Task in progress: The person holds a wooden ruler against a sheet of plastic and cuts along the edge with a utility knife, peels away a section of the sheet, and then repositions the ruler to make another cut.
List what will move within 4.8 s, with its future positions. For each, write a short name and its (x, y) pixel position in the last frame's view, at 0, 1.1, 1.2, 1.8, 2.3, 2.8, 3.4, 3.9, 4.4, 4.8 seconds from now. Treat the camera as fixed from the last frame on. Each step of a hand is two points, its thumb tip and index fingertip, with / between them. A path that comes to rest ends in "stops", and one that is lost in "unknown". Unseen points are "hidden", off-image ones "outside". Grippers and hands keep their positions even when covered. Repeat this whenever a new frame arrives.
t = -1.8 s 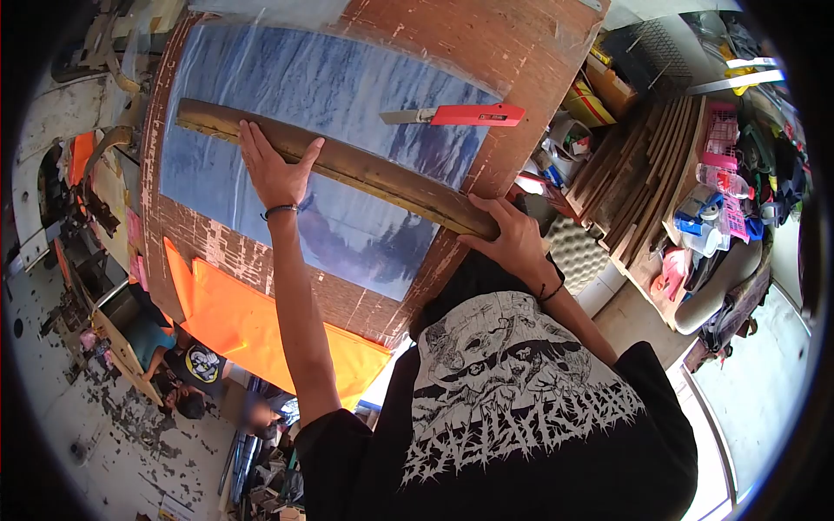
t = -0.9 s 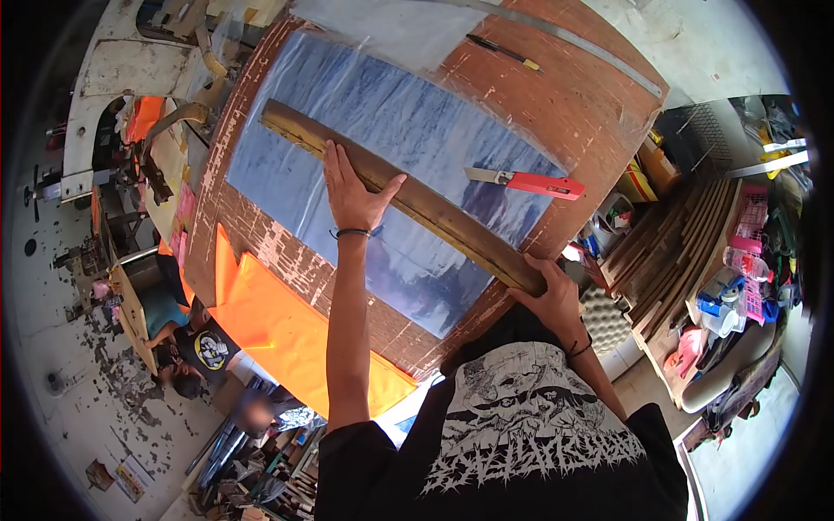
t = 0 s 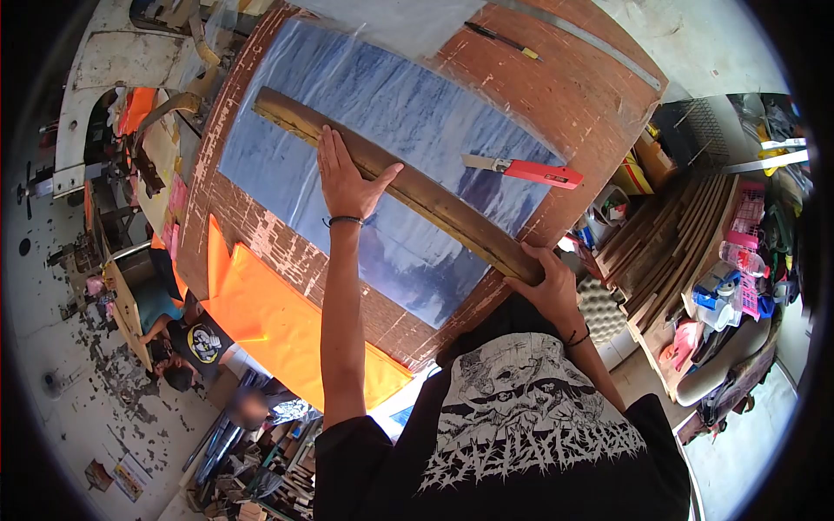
long wooden ruler: (401, 181) (418, 189) (418, 192) (417, 189) (399, 179) (391, 170) (397, 175) (394, 173) (402, 179) (413, 188)
red utility knife: (526, 171) (527, 164) (567, 178) (544, 283) (543, 279) (544, 280) (436, 156) (357, 131) (355, 135) (394, 152)
right hand: (509, 280)/(525, 245) (535, 177)/(543, 152) (559, 185)/(570, 166) (531, 295)/(550, 270) (528, 294)/(547, 271) (526, 295)/(545, 270) (430, 162)/(425, 143) (354, 134)/(341, 120) (348, 146)/(343, 128) (383, 167)/(377, 147)

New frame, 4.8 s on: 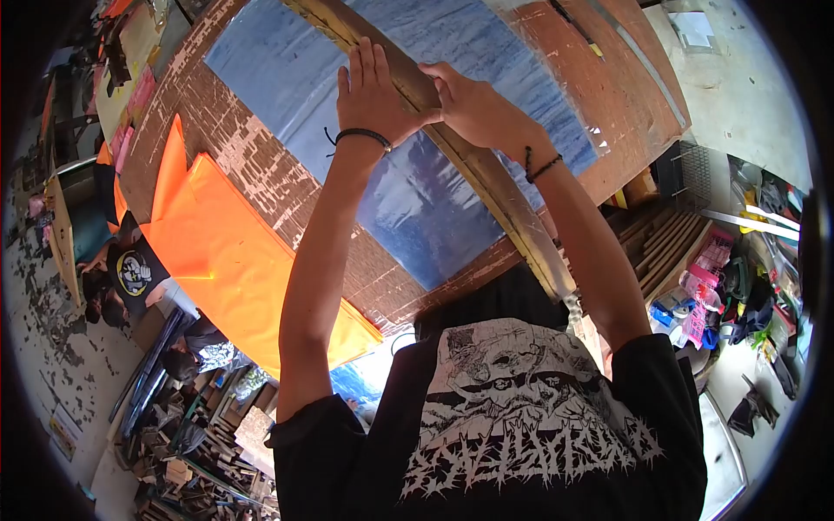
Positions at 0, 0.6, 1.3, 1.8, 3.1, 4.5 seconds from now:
red utility knife: (440, 85) (486, 134) (533, 185) (426, 46) (485, 132) (562, 259)
left hand: (434, 111)/(374, 43) (441, 115)/(375, 44) (443, 114)/(372, 45) (439, 119)/(371, 46) (443, 116)/(375, 45) (345, 120)/(294, 114)
right hand: (432, 96)/(428, 73) (488, 142)/(478, 120) (539, 192)/(521, 170) (433, 53)/(416, 34) (486, 133)/(473, 114) (539, 272)/(561, 256)

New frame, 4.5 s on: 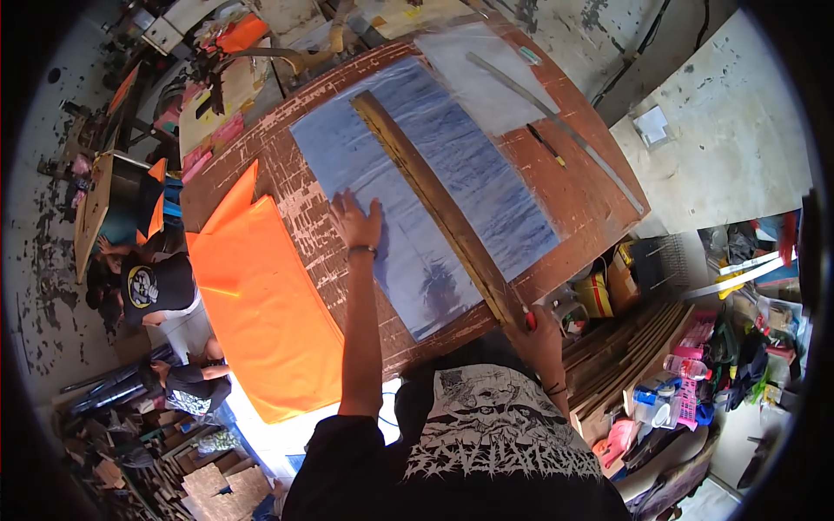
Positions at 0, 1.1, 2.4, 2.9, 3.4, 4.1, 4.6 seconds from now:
long wooden ruler: (438, 202) (499, 89) (514, 95) stops
red utility knife: (529, 318) (587, 198) (563, 186) (554, 203) (484, 95) (409, 98) (557, 179)
bluish clear plastic sheet: (420, 193) (423, 190) (409, 188) (392, 173) (362, 203) (389, 237) (399, 223)
left hand: (380, 201)/(347, 188) (334, 123)/(305, 117) (290, 130)/(262, 138) (238, 155)/(225, 174) (220, 282)/(231, 309) (323, 345)/(333, 363) (457, 251)/(438, 223)
right hand: (509, 329)/(528, 316) (578, 207)/(592, 193) (555, 187)/(566, 181) (541, 220)/(554, 208) (479, 111)/(484, 97) (400, 105)/(410, 92) (550, 180)/(561, 172)

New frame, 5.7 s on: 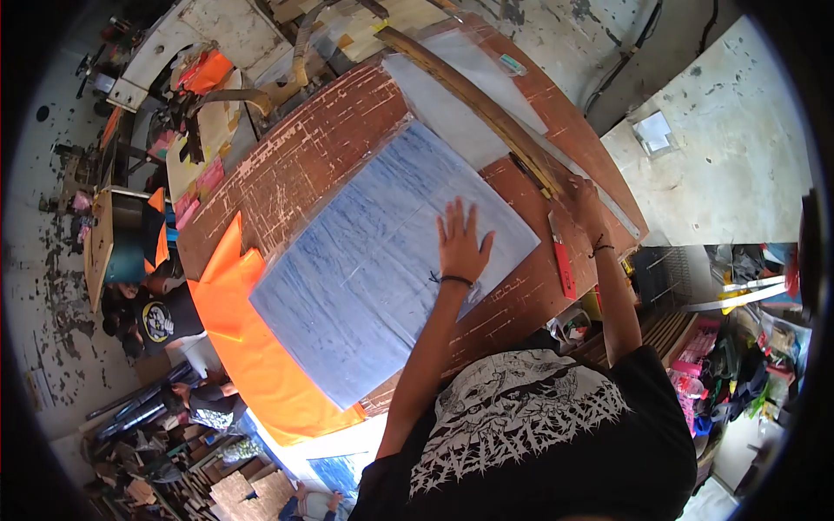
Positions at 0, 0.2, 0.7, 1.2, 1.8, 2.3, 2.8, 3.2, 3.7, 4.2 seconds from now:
long wooden ruler: (489, 111) (489, 111) (494, 109) (406, 254) (349, 303) (352, 307) (349, 316) (352, 307) stops
bluish clear plastic sheet: (391, 258) (390, 259) (383, 269) (378, 292) stops
left hand: (492, 233)/(473, 204) (462, 252)/(431, 230) (402, 299)/(387, 278) (362, 324)/(352, 306) (336, 289)/(302, 264) (346, 294)/(312, 262) unknown
right hand: (557, 196)/(567, 178) (560, 189)/(567, 178) (580, 179)/(586, 180) (500, 359)/(505, 354) (421, 393)/(431, 380) (407, 401)/(422, 375) stops

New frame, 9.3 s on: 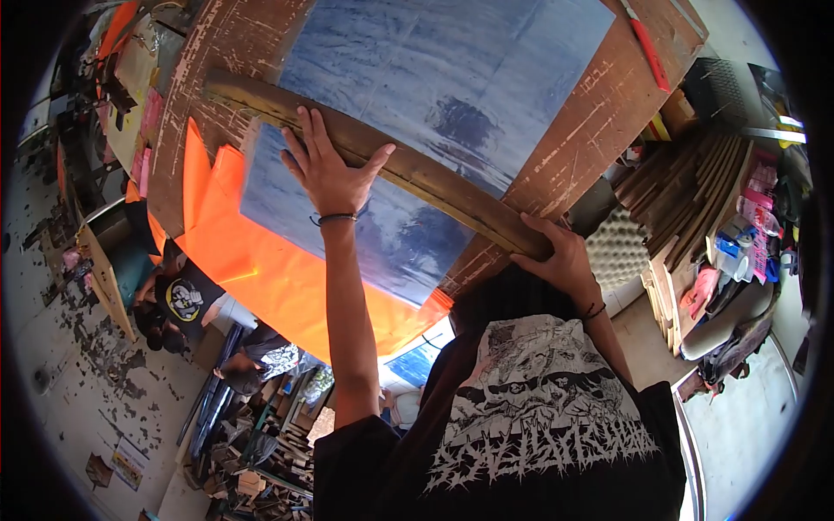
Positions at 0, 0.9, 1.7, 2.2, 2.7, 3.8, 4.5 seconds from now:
long wooden ruler: (380, 154) (387, 157) (386, 156) (395, 159) (402, 164) (393, 159) (364, 145)
red utility knife: (646, 48) (646, 48) (646, 48) (646, 48) (646, 48) (495, 96) (393, 146)
right hand: (518, 258)/(525, 213) (519, 258)/(524, 214) (522, 255)/(531, 215) (486, 254)/(474, 221) (684, 158)/(603, 123) (496, 107)/(481, 70) (400, 166)/(367, 120)

